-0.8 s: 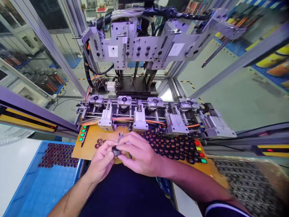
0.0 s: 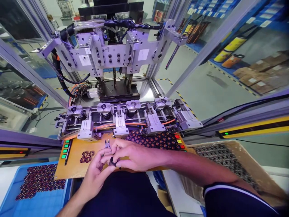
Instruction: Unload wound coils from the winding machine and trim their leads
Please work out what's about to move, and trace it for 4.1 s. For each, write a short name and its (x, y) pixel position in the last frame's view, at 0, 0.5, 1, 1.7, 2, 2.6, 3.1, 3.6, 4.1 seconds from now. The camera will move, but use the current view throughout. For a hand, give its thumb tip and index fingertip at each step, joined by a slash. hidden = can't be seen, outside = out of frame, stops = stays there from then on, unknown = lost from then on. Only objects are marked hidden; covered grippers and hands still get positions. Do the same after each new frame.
black unwound stator core: (113, 162) (133, 99) (133, 101) stops
black unwound stator core: hidden hidden hidden hidden hidden (125, 152) (122, 166) (118, 167) (162, 101)
left hand: (114, 165)/(112, 151) (109, 160)/(108, 156) (108, 159)/(107, 156) (114, 161)/(115, 159) (121, 157)/(124, 154) (127, 155)/(126, 155) (123, 172)/(121, 162) (115, 167)/(121, 159) (86, 162)/(83, 155)
right hand: (115, 168)/(114, 168) (135, 101)/(133, 103) (135, 103)/(132, 105) (144, 108)/(133, 105) (142, 109)/(132, 106) (140, 153)/(134, 145) (126, 169)/(124, 166) (120, 171)/(118, 169) (160, 105)/(157, 107)

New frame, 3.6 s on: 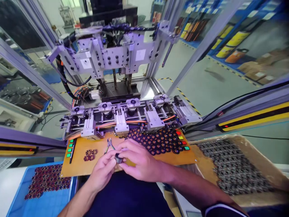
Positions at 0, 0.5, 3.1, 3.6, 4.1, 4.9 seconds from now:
black unwound stator core: (119, 158) (158, 97) (162, 93) (161, 98) stops
left hand: (116, 158)/(122, 152) (89, 157)/(86, 151) unknown
right hand: (121, 161)/(119, 160) (158, 100)/(155, 102) (175, 98)/(162, 95) (172, 99)/(161, 95) (146, 103)/(134, 100) (152, 111)/(143, 103)

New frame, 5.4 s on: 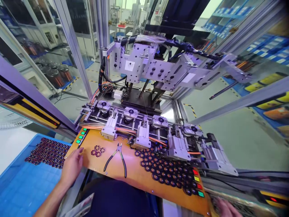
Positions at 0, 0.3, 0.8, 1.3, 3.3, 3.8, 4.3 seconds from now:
left hand: (83, 155)/(85, 150) (88, 158)/(88, 150) (100, 111)/(103, 103) (123, 108)/(128, 100) (88, 162)/(87, 153) unknown

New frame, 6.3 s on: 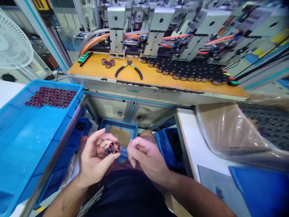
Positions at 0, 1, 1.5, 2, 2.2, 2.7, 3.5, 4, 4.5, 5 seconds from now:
stator coil wound with red wire: (115, 148) (126, 147) (128, 151) (129, 157) (128, 158) (129, 159) (127, 159) (129, 161) (129, 157) (129, 151)
left hand: (119, 153)/(106, 129) (128, 157)/(127, 144) (128, 161)/(129, 146) (129, 168)/(131, 151) (128, 168)/(129, 153) (127, 169)/(128, 155) (126, 174)/(128, 155) (126, 175)/(131, 156) (129, 171)/(131, 153) (127, 159)/(130, 149)
right hand: (128, 148)/(131, 151) (131, 146)/(135, 151) (135, 142)/(141, 146) (130, 145)/(135, 152) (133, 149)/(138, 155) (133, 153)/(136, 161) (137, 161)/(138, 165) (137, 165)/(134, 162) (135, 156)/(134, 158) (137, 153)/(136, 156)

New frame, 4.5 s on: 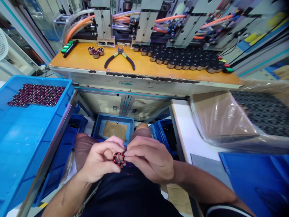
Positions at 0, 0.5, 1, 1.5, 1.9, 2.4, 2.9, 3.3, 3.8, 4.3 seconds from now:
stator coil wound with red wire: (119, 159) (120, 151) (122, 154) (123, 148) (123, 159) (114, 154) (106, 197) (94, 205) (105, 195) (120, 204)
left hand: (121, 173)/(123, 153) (120, 159)/(122, 148) (113, 173)/(109, 162) (121, 156)/(124, 145) (111, 162)/(118, 149) (114, 171)/(111, 156) (102, 197)/(116, 186) (99, 212)/(85, 205) (110, 200)/(98, 203) (124, 216)/(111, 208)
right hand: (127, 157)/(125, 159) (129, 152)/(128, 156) (132, 153)/(130, 157) (133, 152)/(130, 153) (134, 155)/(131, 161) (127, 156)/(123, 159) (118, 204)/(115, 208) (110, 204)/outside (116, 202)/(120, 215) outside/(117, 197)

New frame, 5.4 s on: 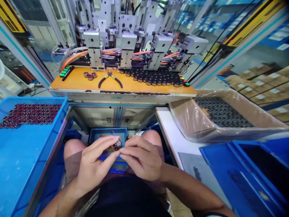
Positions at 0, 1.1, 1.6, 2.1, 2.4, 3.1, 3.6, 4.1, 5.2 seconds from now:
stator coil wound with red wire: (117, 145) (108, 145) (93, 135) (86, 138) (91, 138) (100, 137) (100, 138) (98, 139) (100, 142)
cutting pliers with black and green handles: (110, 77) (110, 77) (106, 79) (116, 88) (123, 130) (116, 149) (116, 149) (120, 147) (115, 149)
left hand: (117, 153)/(120, 140) (109, 152)/(113, 144) (93, 143)/(93, 137) (85, 145)/(85, 140) (92, 144)/(92, 138) (100, 144)/(101, 137) (100, 145)/(101, 138) (99, 148)/(87, 142) (101, 151)/(90, 140)
right hand: (123, 156)/(120, 152) (117, 143)/(121, 149) (95, 84)/(105, 73) (124, 97)/(118, 87) (124, 138)/(119, 129) (123, 165)/(111, 142) (120, 161)/(108, 147) (129, 164)/(116, 142) (126, 168)/(112, 143)

